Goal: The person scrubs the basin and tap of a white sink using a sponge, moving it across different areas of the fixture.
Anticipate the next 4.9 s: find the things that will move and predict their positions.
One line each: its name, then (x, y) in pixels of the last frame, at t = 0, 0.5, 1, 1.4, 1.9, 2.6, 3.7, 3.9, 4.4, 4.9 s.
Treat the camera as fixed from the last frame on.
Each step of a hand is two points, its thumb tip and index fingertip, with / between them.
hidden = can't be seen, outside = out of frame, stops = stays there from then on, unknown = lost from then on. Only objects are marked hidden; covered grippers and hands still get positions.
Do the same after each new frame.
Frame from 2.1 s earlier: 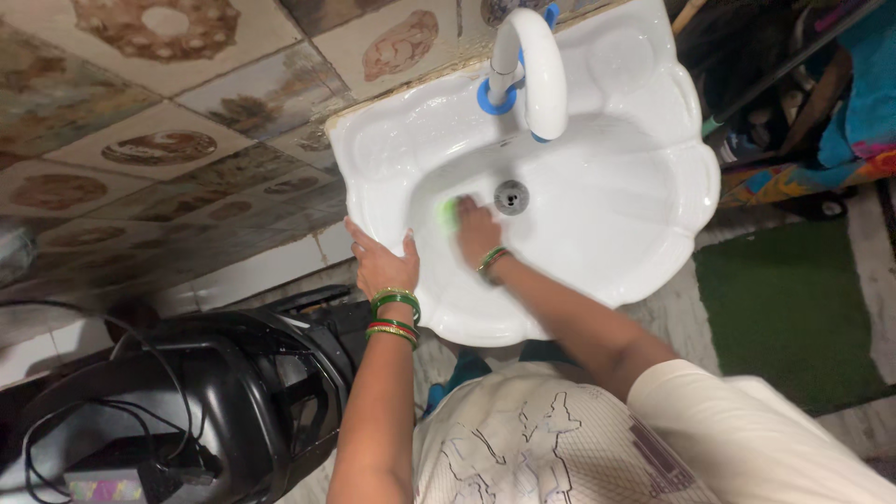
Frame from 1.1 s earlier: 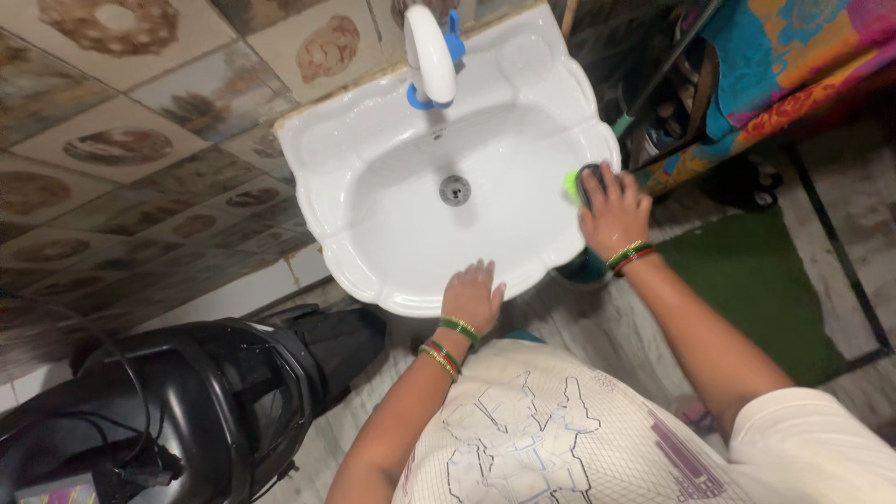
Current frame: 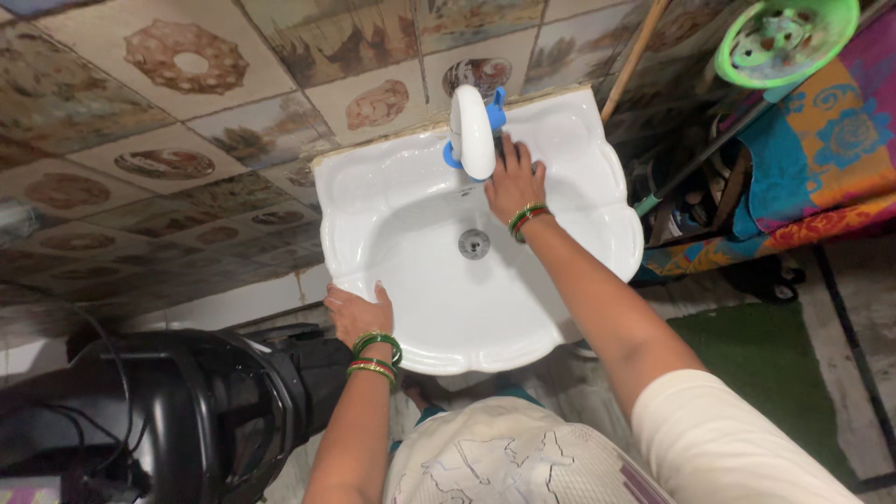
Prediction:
green and black scrubbing sponge: (507, 157) (464, 208) (361, 194) (349, 186) (370, 176) hidden (441, 251) (434, 307) (439, 315) (435, 317)
right hand: (500, 187)/(508, 151) (465, 226)/(474, 189) (376, 211)/(375, 171) (353, 215)/(352, 172) (379, 203)/(379, 163) (522, 180)/(533, 140) (443, 264)/(447, 239) (454, 311)/(442, 280) (459, 315)/(443, 291) (456, 321)/(440, 292)

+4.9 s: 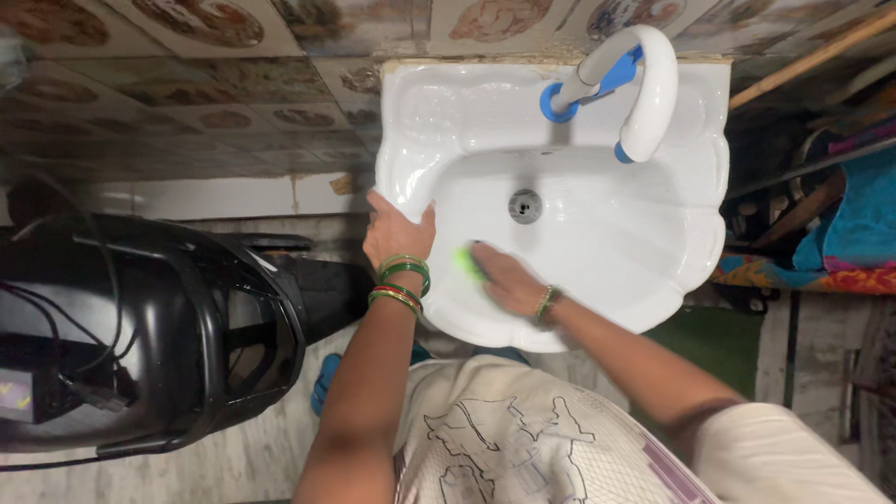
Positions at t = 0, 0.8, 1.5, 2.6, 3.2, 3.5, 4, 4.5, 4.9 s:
green and black scrubbing sponge: (473, 260) (486, 193) (493, 244) (579, 267) (708, 269) (644, 303) (718, 208) (708, 152) (567, 192)
left hand: (434, 205)/(373, 193) (435, 202)/(374, 188) (438, 203)/(375, 192) (445, 207)/(379, 185) (523, 288)/(506, 261) (576, 341)/(572, 300) (446, 267)/(430, 221) (447, 214)/(386, 168) (442, 205)/(379, 187)
right hand: (496, 270)/(485, 235) (491, 226)/(494, 188) (510, 259)/(505, 223) (576, 291)/(567, 257) (675, 306)/(688, 260) (638, 337)/(646, 293) (680, 244)/(703, 199) (648, 169)/(692, 137) (532, 210)/(570, 176)

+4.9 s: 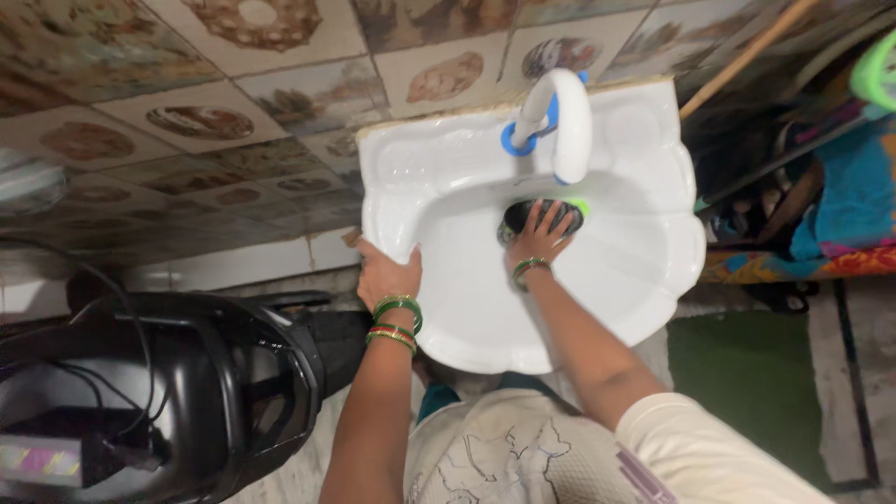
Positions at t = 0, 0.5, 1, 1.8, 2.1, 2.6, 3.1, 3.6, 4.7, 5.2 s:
green and black scrubbing sponge: (543, 217) (473, 241) (444, 254) (455, 225) (504, 237) (508, 233) (462, 311) (392, 190) (430, 157) (465, 173)
left hand: (417, 252)/(360, 247) (416, 250)/(355, 244) (416, 248)/(358, 248) (415, 247)/(356, 246) (415, 246)/(355, 244) (417, 246)/(357, 240) (415, 244)/(370, 233) (417, 295)/(414, 272) (415, 269)/(356, 253) (414, 262)/(351, 243)
right hand: (515, 239)/(543, 202) (490, 255)/(491, 215) (451, 263)/(464, 225) (449, 237)/(482, 223) (475, 252)/(494, 231) (486, 257)/(496, 227) (473, 339)/(464, 299) (400, 231)/(386, 186) (428, 175)/(418, 135) (466, 202)/(472, 163)

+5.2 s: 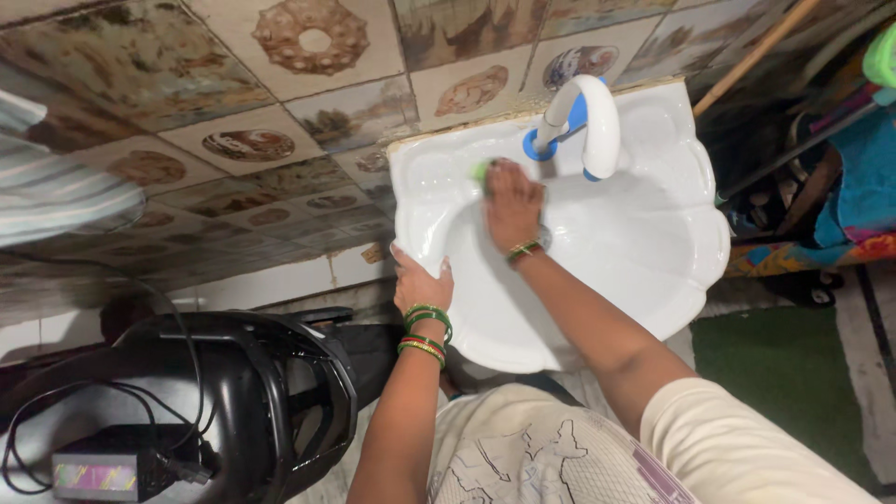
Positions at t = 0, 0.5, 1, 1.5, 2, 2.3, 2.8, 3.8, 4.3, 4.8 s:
green and black scrubbing sponge: (493, 175) (510, 220) (491, 229) (506, 233) (537, 267) (551, 304) (549, 326) (716, 172) (662, 118) (641, 137)
left hand: (448, 261)/(387, 244) (450, 258)/(391, 244) (449, 258)/(391, 243) (450, 256)/(391, 242) (450, 259)/(392, 239) (448, 266)/(427, 228) (469, 310)/(464, 281) (655, 336)/(649, 278) (487, 309)/(455, 277) (446, 259)/(397, 266)
right hand: (493, 203)/(500, 165) (490, 231)/(516, 209) (490, 258)/(497, 222) (505, 267)/(503, 230) (529, 289)/(523, 258) (561, 327)/(555, 285) (563, 365)/(555, 319) (695, 219)/(696, 172) (633, 150)/(654, 101) (607, 164)/(639, 121)

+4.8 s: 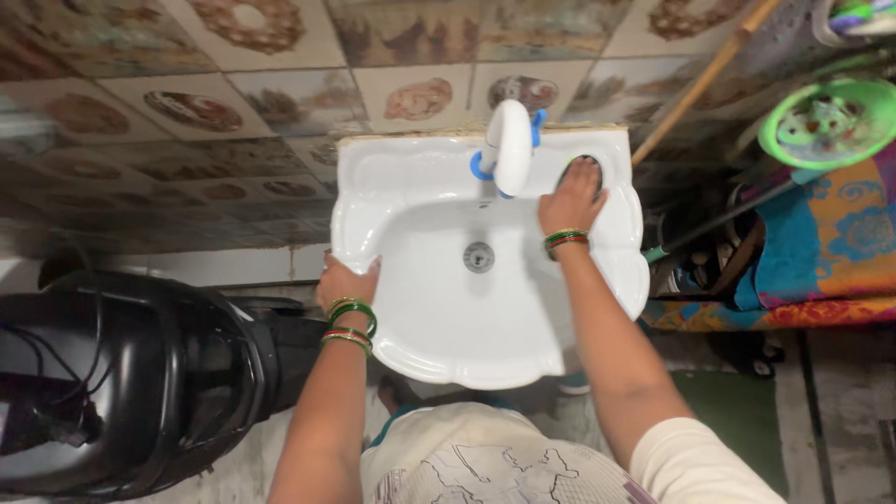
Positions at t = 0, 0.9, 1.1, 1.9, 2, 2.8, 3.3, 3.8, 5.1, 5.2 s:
green and black scrubbing sponge: (580, 175) (456, 161) (369, 171) (445, 268) (512, 256) (401, 283) (398, 292) (402, 288) (508, 242) (427, 260)
left hand: (378, 261)/(329, 260) (379, 256)/(321, 243) stops
right hand: (547, 196)/(579, 160) (433, 185)/(453, 144) (365, 204)/(368, 159) (448, 289)/(456, 253) (493, 279)/(503, 242) (416, 306)/(417, 263) (418, 314)/(414, 274) (421, 317)/(416, 276) (494, 277)/(500, 241) (428, 293)/(437, 254)

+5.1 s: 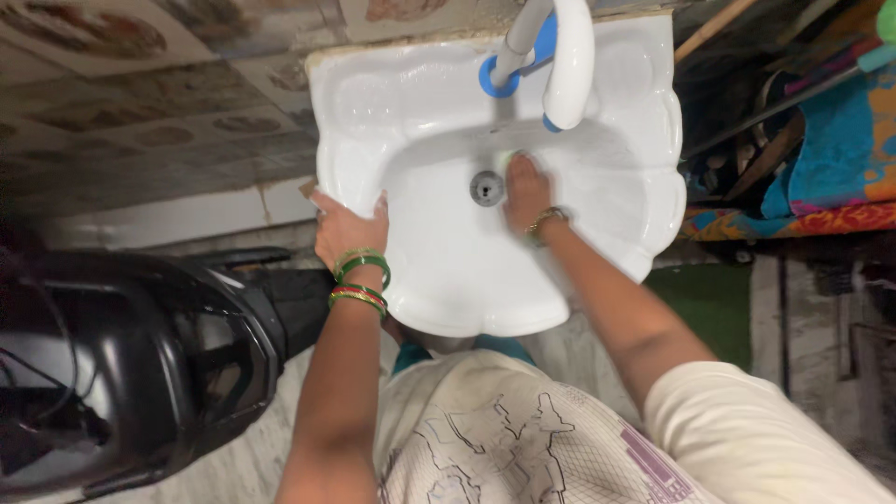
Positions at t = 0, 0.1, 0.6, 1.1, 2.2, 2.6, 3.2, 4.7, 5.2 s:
green and black scrubbing sponge: (518, 168) (430, 198) (554, 254) (636, 224) (661, 160) (636, 102) (440, 111) (318, 64) (328, 88)
left hand: (384, 198)/(314, 196) (383, 197)/(314, 195) (386, 199)/(314, 195) (388, 202)/(315, 197) (381, 203)/(303, 190) (383, 228)/(314, 181) (375, 235)/(311, 223) (375, 227)/(318, 211) (362, 239)/(322, 211)
right hand: (504, 209)/(509, 168) (435, 234)/(440, 190) (551, 286)/(547, 245) (622, 258)/(637, 213) (641, 188)/(666, 140) (607, 135)/(632, 87) (453, 157)/(456, 110) (330, 105)/(316, 43) (345, 135)/(312, 81)

